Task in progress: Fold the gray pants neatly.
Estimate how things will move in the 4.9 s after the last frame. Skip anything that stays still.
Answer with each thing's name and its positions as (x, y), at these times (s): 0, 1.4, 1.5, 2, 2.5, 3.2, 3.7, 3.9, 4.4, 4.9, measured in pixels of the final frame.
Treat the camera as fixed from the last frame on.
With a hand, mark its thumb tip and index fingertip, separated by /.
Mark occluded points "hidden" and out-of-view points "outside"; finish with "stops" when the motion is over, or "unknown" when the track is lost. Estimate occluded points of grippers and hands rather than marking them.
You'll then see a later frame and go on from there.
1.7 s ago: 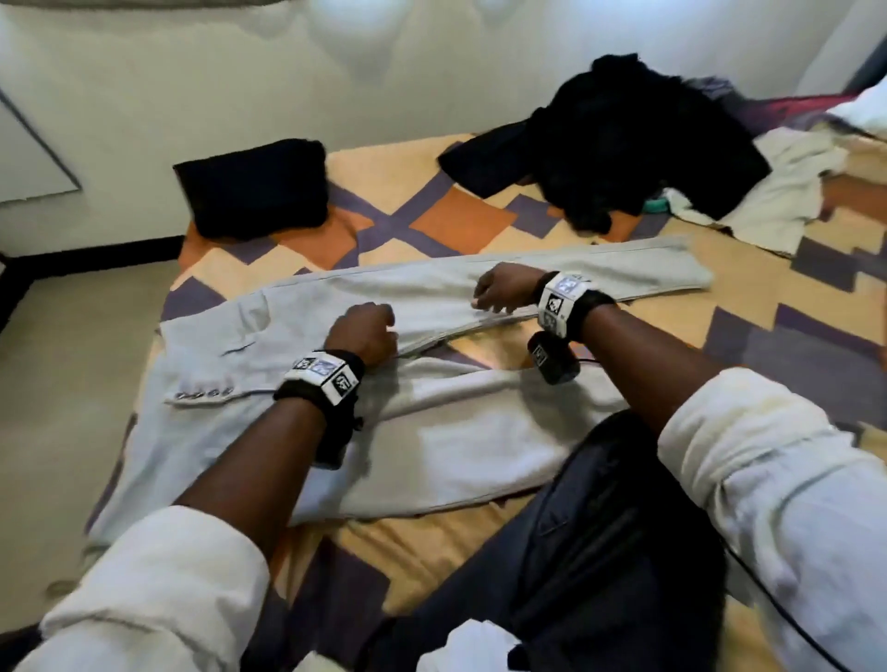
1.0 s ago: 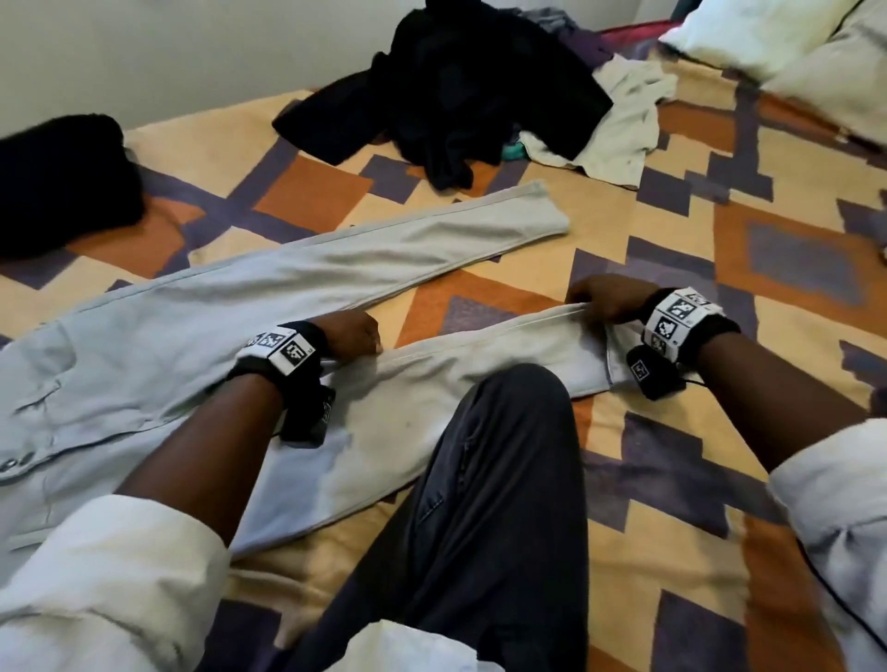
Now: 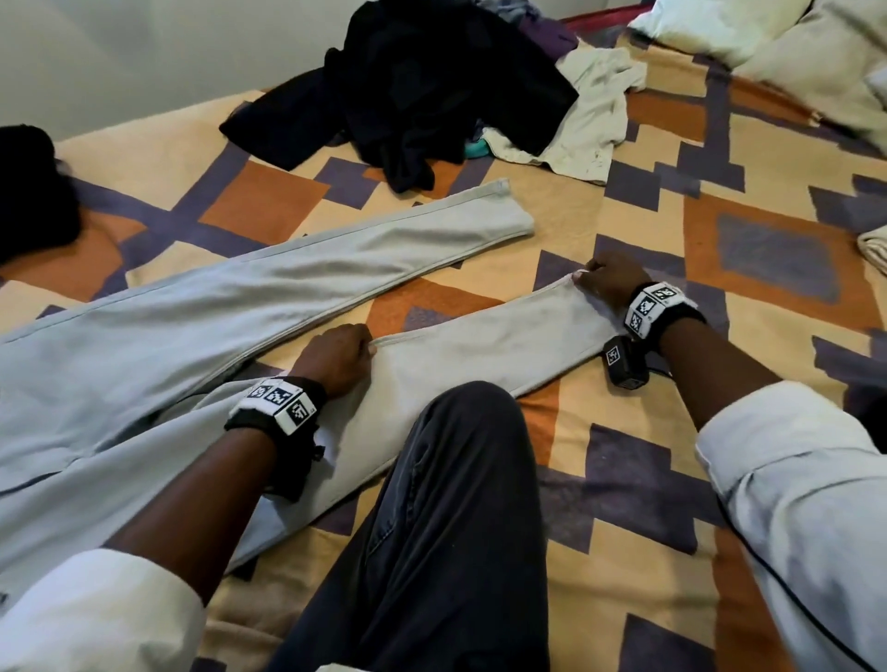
light gray pants: (187, 353) (219, 337) (221, 333) (236, 322) (245, 331) (294, 370) (229, 413) (231, 408) (246, 393) (255, 379)
left hand: (372, 346)/(364, 350) (417, 350)/(401, 343) (420, 357)/(401, 333) (416, 346)/(395, 288) (428, 353)/(412, 294) (237, 357)/(243, 339) (161, 434)/(170, 422) (177, 420)/(169, 420) (183, 398)/(173, 414) (153, 402)/(162, 392)
right hand: (579, 271)/(590, 281) (558, 286)/(573, 288) (556, 292)/(566, 285) (511, 233)/(533, 228) (544, 215)/(552, 212) (376, 260)/(378, 251) (260, 399)/(249, 393) (244, 388)/(245, 389) (278, 383)/(276, 373) (299, 346)/(299, 324)

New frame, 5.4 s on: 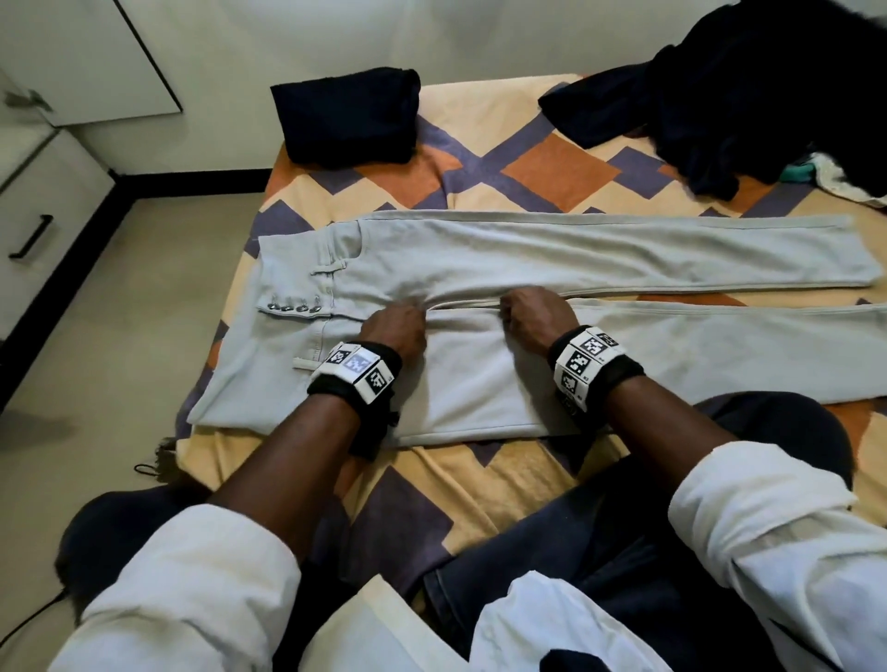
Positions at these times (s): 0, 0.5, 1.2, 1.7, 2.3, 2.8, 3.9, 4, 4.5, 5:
light gray pants: (485, 319) (514, 325) (511, 327) (476, 272) (475, 250) (503, 251) (548, 248) (557, 246) (562, 232) (560, 248)
left hand: (410, 332)/(418, 318) (340, 461)/(337, 375) (313, 424)/(312, 387) (276, 245)/(260, 227) (304, 212)/(301, 217) (362, 212)/(365, 204) (709, 255)/(699, 232) (707, 244)/(708, 231) (694, 199)/(690, 191) (726, 293)/(734, 252)
right hand: (512, 319)/(507, 326) (416, 444)/(427, 429) (443, 424)/(443, 427) (480, 228)/(472, 228) (461, 188)/(447, 199) (499, 217)/(491, 208) outside outside (865, 204)/outside (875, 260)/(881, 260)

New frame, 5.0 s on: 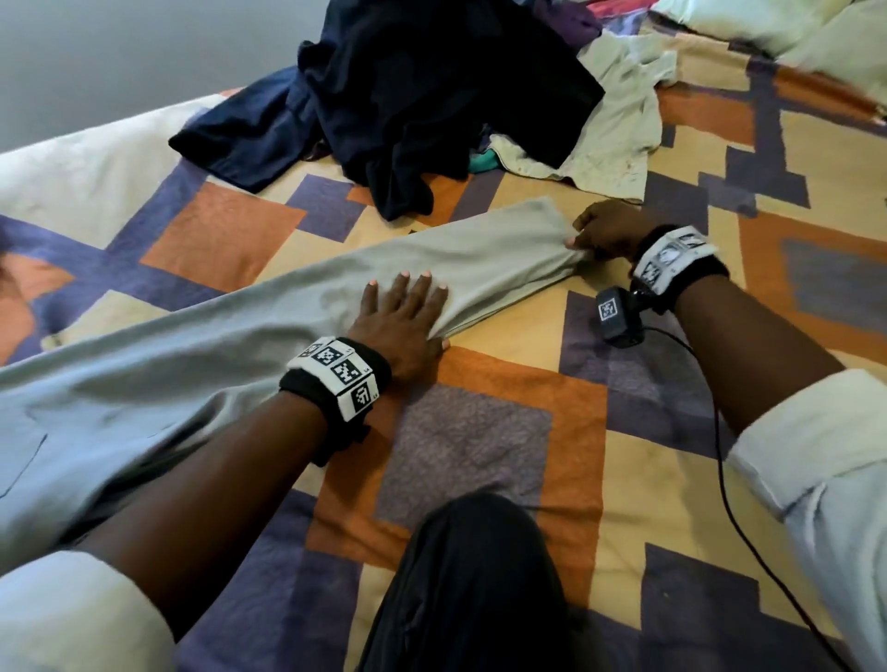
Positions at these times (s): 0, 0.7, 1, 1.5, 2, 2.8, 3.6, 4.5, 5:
light gray pants: (243, 353) (236, 367) (226, 376) (164, 399) (166, 424) (166, 437) (84, 458) (176, 416) (182, 412)
left hand: (447, 337)/(440, 284) (454, 341)/(461, 316) (434, 372)/(413, 316) outside outside outside outside outside (137, 492)/(103, 448)
right hand: (566, 244)/(574, 238) (569, 242)/(578, 248) (562, 250)/(584, 206) (172, 448)/(197, 439) (122, 509)/(157, 487) (78, 628)/(83, 631) (3, 571)/(6, 601) (190, 428)/(236, 334) (340, 366)/(368, 327)

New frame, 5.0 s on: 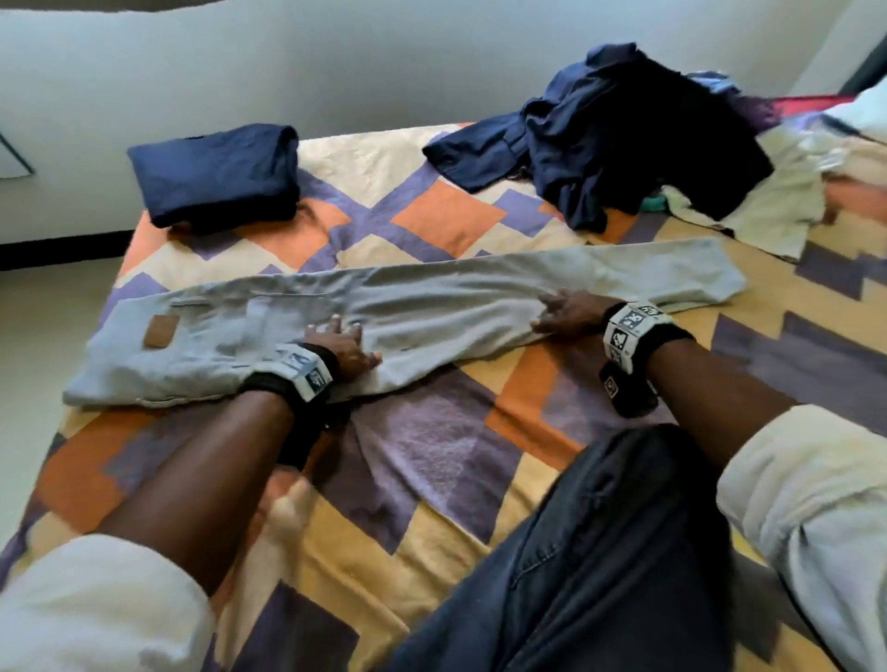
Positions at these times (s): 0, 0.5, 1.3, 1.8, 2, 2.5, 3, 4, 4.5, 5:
light gray pants: (416, 316) (412, 317) (427, 316) (380, 312) (392, 304) (413, 324) (405, 320) (399, 325) (373, 333) (389, 331)
left hand: (381, 356)/(357, 327) (580, 345)/(557, 296) (562, 349)/(569, 299) (445, 313)/(446, 294) (332, 342)/(327, 331) (246, 335)/(244, 320) (103, 358)/(114, 393) (135, 354)/(123, 377) (156, 321)/(127, 300) (226, 359)/(191, 323)
right hand: (531, 313)/(547, 297) (713, 284)/(715, 296) (647, 292)/(654, 276) (573, 280)/(563, 256) (395, 354)/(396, 340) (331, 425)/(341, 429) (299, 392)/(327, 379) (298, 415)/(298, 419) (299, 403)/(287, 417) (296, 412)/(298, 436)

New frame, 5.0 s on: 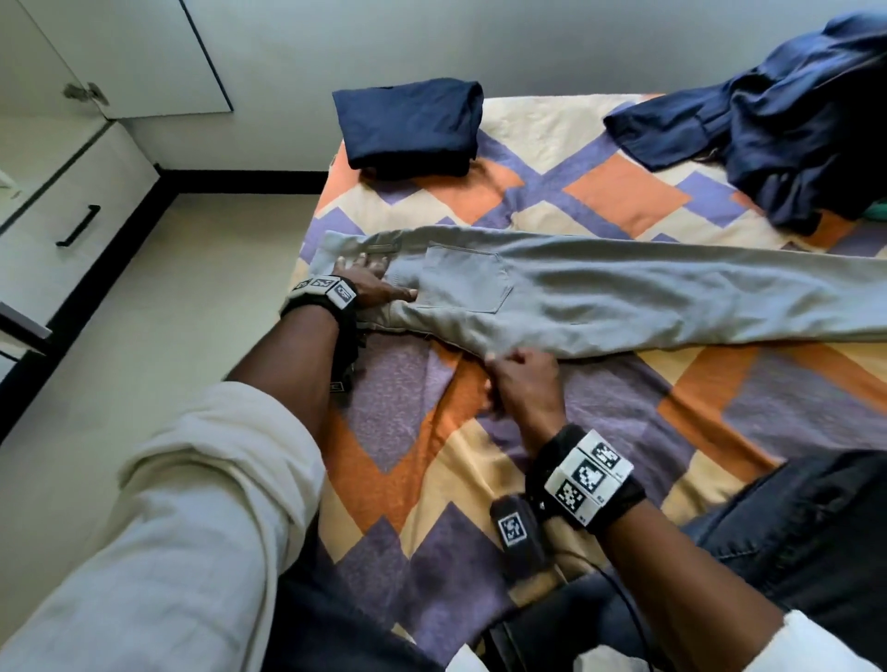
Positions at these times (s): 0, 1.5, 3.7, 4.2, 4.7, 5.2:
light gray pants: (582, 298) (595, 287) (474, 281) (468, 271) (474, 273) (457, 262)
left hand: (416, 295)/(385, 258) (772, 366)/(743, 302) (335, 230)/(337, 223) (325, 259)/(323, 257) (462, 298)/(447, 277) (587, 229)/(576, 234)
right hand: (488, 354)/(490, 376) (855, 314)/(859, 291) (450, 250)/(460, 235) (456, 304)/(467, 297) (487, 311)/(489, 299) (652, 322)/(648, 323)

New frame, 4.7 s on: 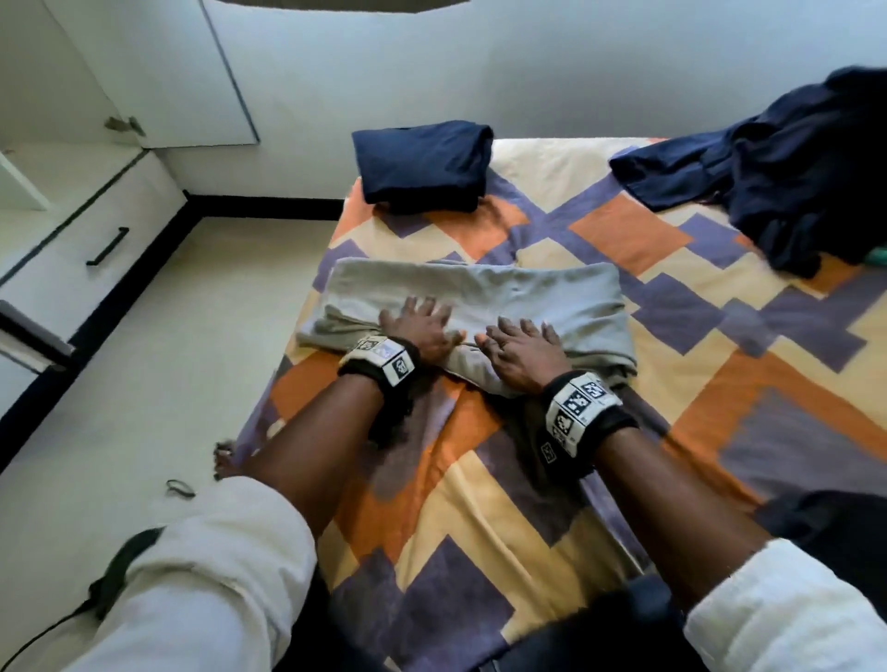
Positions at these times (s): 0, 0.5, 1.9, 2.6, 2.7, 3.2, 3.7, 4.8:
light gray pants: (474, 308) (457, 297) (482, 317) (472, 312) (488, 317) (509, 304) (604, 338) (497, 309)
left hand: (462, 332)/(448, 310) (584, 268)/(573, 272) (456, 327)/(439, 295) (487, 338)/(475, 325) (484, 312)/(464, 310) (531, 338)/(501, 308) (605, 323)/(572, 335) (407, 328)/(422, 314)
right hand: (485, 346)/(488, 333) (646, 361)/(643, 362) (537, 374)/(549, 348) (606, 326)/(602, 340) (604, 319)/(596, 331) (644, 312)/(648, 323) (770, 261)/(766, 260) (469, 337)/(480, 325)

